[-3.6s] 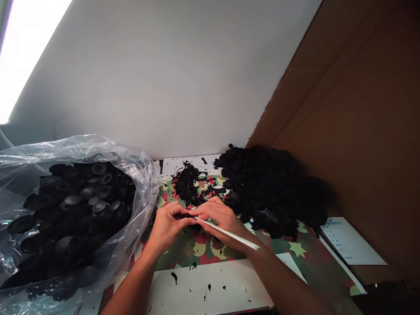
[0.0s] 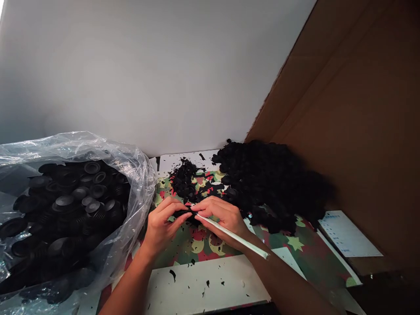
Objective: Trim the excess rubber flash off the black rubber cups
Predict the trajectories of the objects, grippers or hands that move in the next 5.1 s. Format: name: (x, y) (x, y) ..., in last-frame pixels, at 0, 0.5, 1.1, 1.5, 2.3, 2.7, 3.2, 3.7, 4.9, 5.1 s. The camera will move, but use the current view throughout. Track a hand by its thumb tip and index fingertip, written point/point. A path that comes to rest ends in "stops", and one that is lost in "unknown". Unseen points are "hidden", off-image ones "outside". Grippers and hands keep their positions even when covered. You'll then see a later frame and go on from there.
white flat trimming tool: (232, 235) (238, 211) (232, 211) (233, 210) (237, 212) (229, 214) (226, 208) (234, 201) (221, 229) (221, 200)
black rubber cup: (183, 213) (180, 213) (183, 212) (184, 211) (161, 226) (152, 221) hidden hidden hidden hidden
black rubber cup: (195, 217) (195, 217) (195, 217) (195, 217) (195, 217) (195, 217) (195, 217) (193, 214) (186, 209) (184, 205)
left hand: (189, 212)/(189, 213) (191, 213)/(189, 215) (188, 210)/(188, 211) (188, 210)/(188, 212) (161, 225)/(169, 214) (144, 217)/(154, 205) (123, 190)/(126, 179) (198, 214)/(194, 218) (191, 209)/(187, 216) (182, 207)/(183, 214)
right hand: (199, 216)/(197, 222) (208, 196)/(209, 203) (197, 207)/(200, 211) (198, 206)/(198, 209) (204, 202)/(209, 210) (201, 203)/(201, 207) (204, 200)/(206, 203) (208, 192)/(212, 197) (200, 204)/(195, 207) (205, 196)/(206, 203)

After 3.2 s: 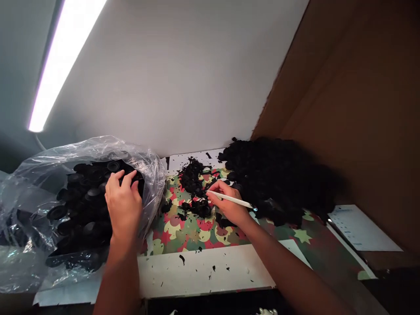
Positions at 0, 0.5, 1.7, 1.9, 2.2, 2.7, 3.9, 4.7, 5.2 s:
white flat trimming tool: (230, 199) (236, 192) (224, 216) (225, 192) (222, 197) (200, 221) (208, 247) (205, 203) (208, 186)
black rubber cup: (201, 208) (200, 205) (193, 199) (191, 195) (190, 192) (193, 201) (190, 205) (193, 201) (196, 203)
left hand: (139, 182)/(142, 173) (204, 205)/(200, 208) (197, 199)/(194, 206) (189, 196)/(190, 203) (187, 192)/(190, 196) (197, 204)/(198, 191) (188, 197)/(185, 205) (202, 204)/(199, 193) (199, 206)/(202, 205)
right hand: (209, 192)/(211, 195) (212, 185)/(216, 189) (205, 194)/(200, 197) (210, 189)/(211, 195) (206, 190)/(199, 189) (200, 198)/(194, 200) (205, 204)/(212, 220) (200, 197)/(197, 203) (202, 195)/(203, 201)

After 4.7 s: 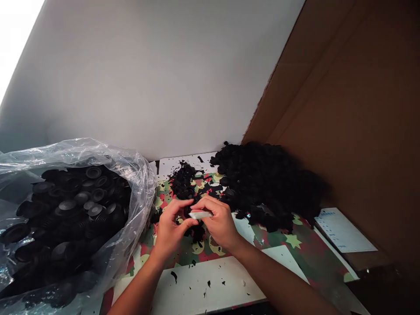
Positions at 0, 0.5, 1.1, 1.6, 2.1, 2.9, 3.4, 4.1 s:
white flat trimming tool: (200, 214) (203, 195) (213, 185) (241, 196) (204, 210) (209, 196) (209, 218) (232, 209)
black rubber cup: (187, 213) (190, 214) (185, 216) (183, 205) (186, 209) (182, 204) (186, 206) (183, 205)
left hand: (197, 216)/(193, 203) (194, 218)/(197, 218) (192, 215)/(185, 210) (178, 203)/(179, 197) (189, 212)/(184, 204) (180, 203)/(182, 193) (192, 215)/(184, 198) (183, 210)/(180, 200)
right hand: (194, 208)/(191, 214) (196, 204)/(197, 212) (203, 196)/(206, 200) (222, 185)/(207, 199) (194, 210)/(196, 212) (203, 196)/(204, 197) (189, 210)/(192, 217) (218, 194)/(195, 206)

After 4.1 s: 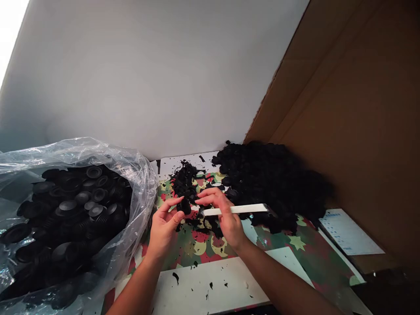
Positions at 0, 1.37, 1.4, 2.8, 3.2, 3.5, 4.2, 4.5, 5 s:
white flat trimming tool: (235, 210) (222, 242) (220, 244) (224, 212) (228, 237) (227, 240) (231, 223) (226, 234) (224, 240)
right hand: (221, 195)/(197, 207) (195, 218)/(193, 226) (195, 216)/(193, 223) (208, 195)/(205, 199) (199, 216)/(198, 222) (196, 220)/(196, 227) (205, 202)/(205, 210) (196, 218)/(196, 225) (195, 218)/(194, 224)

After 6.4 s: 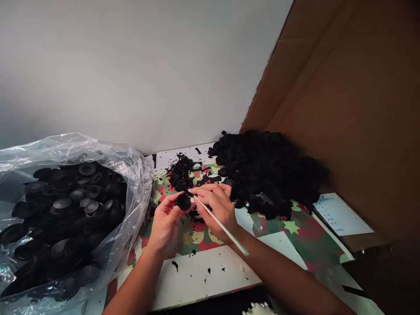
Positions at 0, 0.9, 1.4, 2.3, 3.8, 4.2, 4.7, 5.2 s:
white flat trimming tool: (221, 226) (219, 233) (220, 225) (227, 209) (199, 218) (213, 180) (203, 198) (201, 191)
black rubber cup: (184, 202) (180, 200) (180, 200) (179, 200) (183, 213) (189, 211) (186, 208) (189, 210)
left hand: (182, 205)/(181, 195) (177, 203)/(176, 194) (177, 203)/(176, 194) (185, 205)/(180, 194) (191, 210)/(191, 208) (194, 211)/(194, 210) (191, 209)/(190, 207) (197, 213)/(196, 212)
right hand: (196, 199)/(193, 205) (192, 207)/(185, 210) (189, 212)/(187, 218) (198, 197)/(202, 204) (193, 202)/(189, 210) (200, 183)/(203, 193) (193, 197)/(191, 201) (202, 190)/(201, 198)

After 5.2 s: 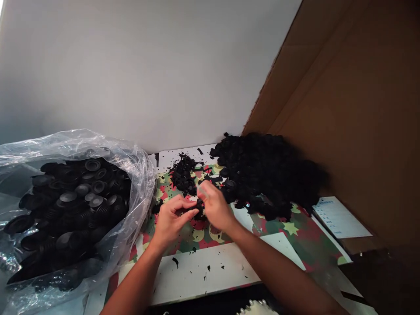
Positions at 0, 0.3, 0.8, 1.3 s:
white flat trimming tool: (203, 189) (212, 181) (219, 188) (235, 189)
black rubber cup: (191, 207) (187, 206) (188, 204) (171, 199)
left hand: (199, 210)/(198, 210) (193, 211)/(189, 201) (187, 208)/(186, 200) (164, 196)/(173, 196)
right hand: (204, 188)/(204, 196) (208, 181)/(212, 191) (196, 197)/(200, 211) (219, 179)/(206, 198)

